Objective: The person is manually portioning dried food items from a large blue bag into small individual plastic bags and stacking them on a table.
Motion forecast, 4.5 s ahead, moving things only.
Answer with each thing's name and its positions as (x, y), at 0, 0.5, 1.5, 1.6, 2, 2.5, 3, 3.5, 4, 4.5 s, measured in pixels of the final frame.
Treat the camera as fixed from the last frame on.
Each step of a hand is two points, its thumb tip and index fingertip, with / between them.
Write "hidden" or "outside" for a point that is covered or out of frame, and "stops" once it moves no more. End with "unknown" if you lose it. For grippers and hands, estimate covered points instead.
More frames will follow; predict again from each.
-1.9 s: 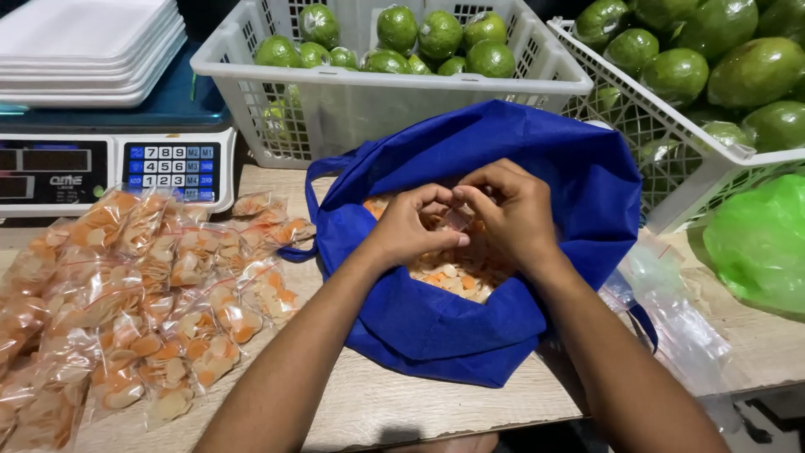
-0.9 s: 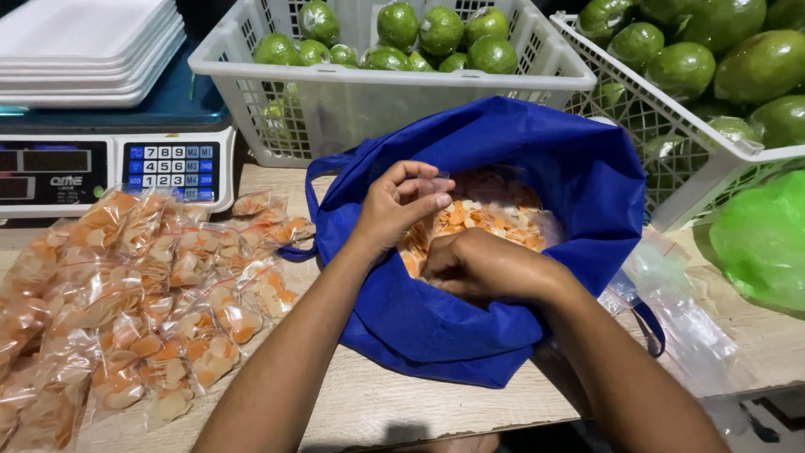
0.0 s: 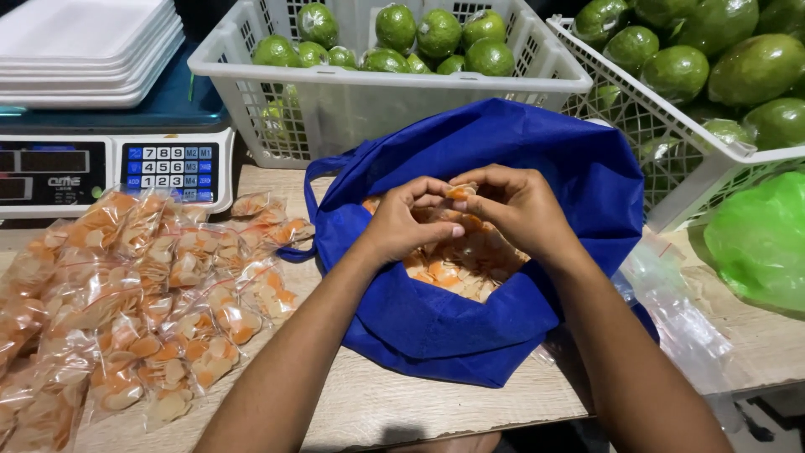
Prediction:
small clear zip bag: (440, 218) (443, 214) (430, 210) (424, 205) (429, 208) (442, 219) stops
left hand: (463, 231)/(458, 191) (464, 230)/(456, 190) (449, 205)/(439, 173) (442, 197)/(431, 169) (450, 210)/(438, 176) (462, 236)/(457, 194) stops
right hand: (452, 206)/(450, 181) (456, 205)/(453, 180) (476, 194)/(464, 191) (463, 237)/(455, 241) (441, 294)/(442, 298) (471, 202)/(466, 192) (462, 210)/(458, 202) (467, 193)/(456, 184) (483, 211)/(452, 197) (482, 213)/(453, 202)

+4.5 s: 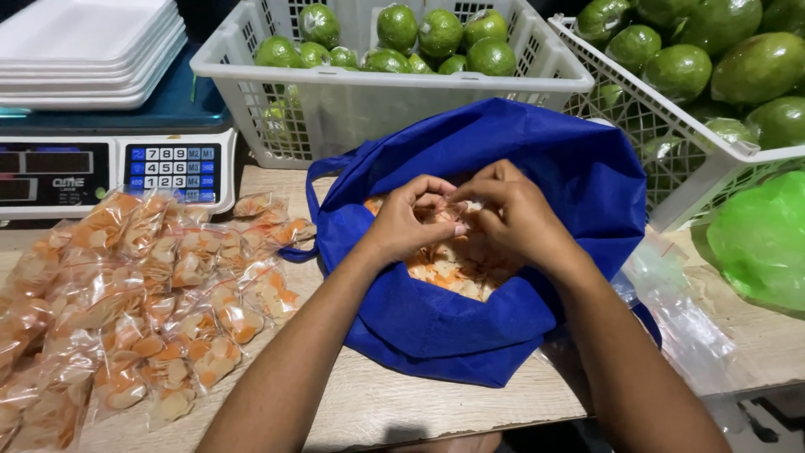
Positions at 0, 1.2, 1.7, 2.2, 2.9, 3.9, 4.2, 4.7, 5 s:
small clear zip bag: (444, 218) (433, 211) (436, 216) (443, 216) (444, 215) (453, 200) (454, 192) (449, 200) (449, 200)
left hand: (465, 233)/(459, 192) (453, 209)/(446, 182) (455, 226)/(456, 193) (463, 234)/(460, 199) (465, 231)/(461, 197) (457, 230)/(451, 207) (460, 230)/(455, 198) stops
right hand: (482, 213)/(454, 201) (451, 282)/(440, 272) (457, 221)/(451, 216) (460, 207)/(453, 192) (479, 212)/(447, 201) (472, 191)/(466, 189) (478, 177)/(470, 166) (470, 194)/(456, 180) (470, 193)/(460, 186)

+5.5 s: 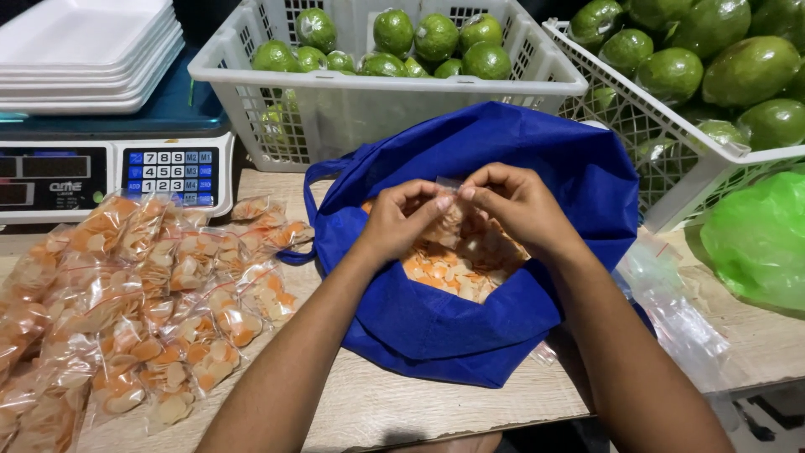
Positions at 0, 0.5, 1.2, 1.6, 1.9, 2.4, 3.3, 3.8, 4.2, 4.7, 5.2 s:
small clear zip bag: (447, 215) (449, 220) (424, 193) (322, 171) (274, 192) (223, 207) (194, 235) stops
small clear zip bag: hidden hidden hidden hidden hidden hidden hidden hidden (434, 230) (450, 224) (451, 214)
left hand: (452, 202)/(451, 194) (443, 204)/(442, 200) (407, 174)/(406, 179) (314, 141)/(306, 145) (262, 165)/(251, 174) (192, 184)/(172, 196) (179, 203)/(169, 213) (395, 229)/(391, 220) (428, 241)/(425, 211) (423, 230)/(426, 223) (426, 229)/(423, 217)
right hand: (461, 196)/(458, 195) (460, 196)/(457, 199) (480, 177)/(479, 181) (476, 183)/(475, 187) (471, 187)/(468, 192) (469, 188)/(469, 191) (520, 166)/(515, 170) (463, 237)/(459, 209) (445, 229)/(433, 223) (459, 214)/(432, 203) (483, 204)/(449, 166)

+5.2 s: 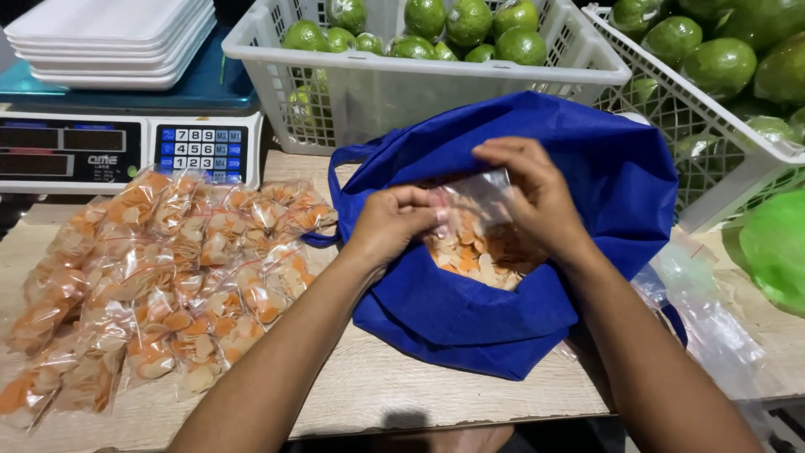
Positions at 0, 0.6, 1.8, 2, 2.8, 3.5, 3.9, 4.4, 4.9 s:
small clear zip bag: (475, 201) (443, 203) (443, 195) (440, 189) (444, 200) (433, 190) (440, 203) (447, 221) (443, 215)
left hand: (448, 215)/(445, 203) (457, 208)/(449, 213) (444, 206)/(450, 203) (448, 209)/(446, 205) (438, 208)/(440, 215) (444, 218)/(442, 215) (454, 218)/(446, 222) (460, 248)/(463, 189) (474, 246)/(455, 173)
right hand: (510, 192)/(477, 150) (447, 225)/(444, 196) (459, 207)/(457, 202) (459, 206)/(456, 198) (464, 203)/(457, 208) (448, 211)/(440, 200) (456, 208)/(453, 210) (460, 210)/(458, 218) (464, 218)/(459, 222)

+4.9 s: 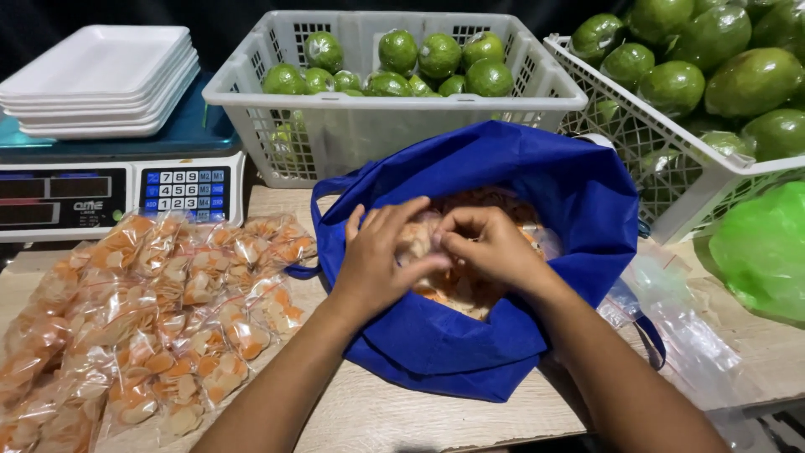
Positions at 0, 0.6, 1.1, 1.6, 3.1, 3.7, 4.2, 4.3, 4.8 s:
pinch of orange and white dried chips: hidden hidden hidden hidden (451, 213) (446, 222) (434, 233) stops
left hand: (450, 268)/(428, 199) (401, 209)/(400, 191) (436, 268)/(430, 211) (440, 267)/(433, 212) (448, 271)/(433, 230) stops
right hand: (441, 241)/(437, 245) (447, 237)/(443, 242) (444, 242)/(442, 245) (442, 238)/(442, 243) (446, 218)/(445, 204) (445, 226)/(439, 212) (438, 238)/(431, 222) (443, 237)/(434, 217) (442, 231)/(437, 218)

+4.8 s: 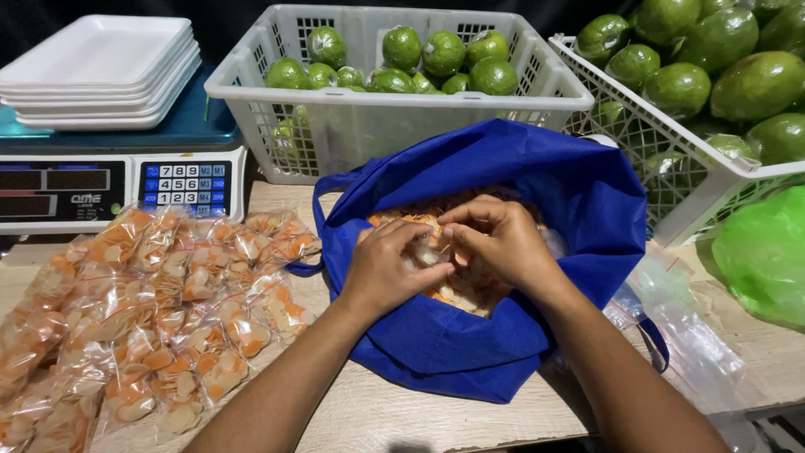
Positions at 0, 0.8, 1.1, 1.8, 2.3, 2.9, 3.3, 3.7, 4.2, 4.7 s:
small clear zip bag: (428, 249) (431, 247) (428, 247) (422, 245) (442, 260) (440, 257) (434, 257) (432, 256) (430, 252) (428, 247)
left hand: (449, 270)/(432, 232) (450, 267)/(429, 230) (450, 264)/(432, 228) (439, 259)/(429, 217) (446, 286)/(439, 230) (452, 286)/(444, 231) (452, 280)/(442, 230) (456, 281)/(446, 236) (454, 276)/(440, 233) (453, 269)/(435, 227)
right hand: (445, 231)/(440, 218) (472, 217)/(438, 196) (465, 244)/(438, 247) (474, 228)/(453, 220) (470, 257)/(473, 264) (449, 246)/(451, 252) (464, 235)/(464, 232) (468, 267)/(464, 259) (472, 237)/(466, 227) (452, 228)/(456, 217)

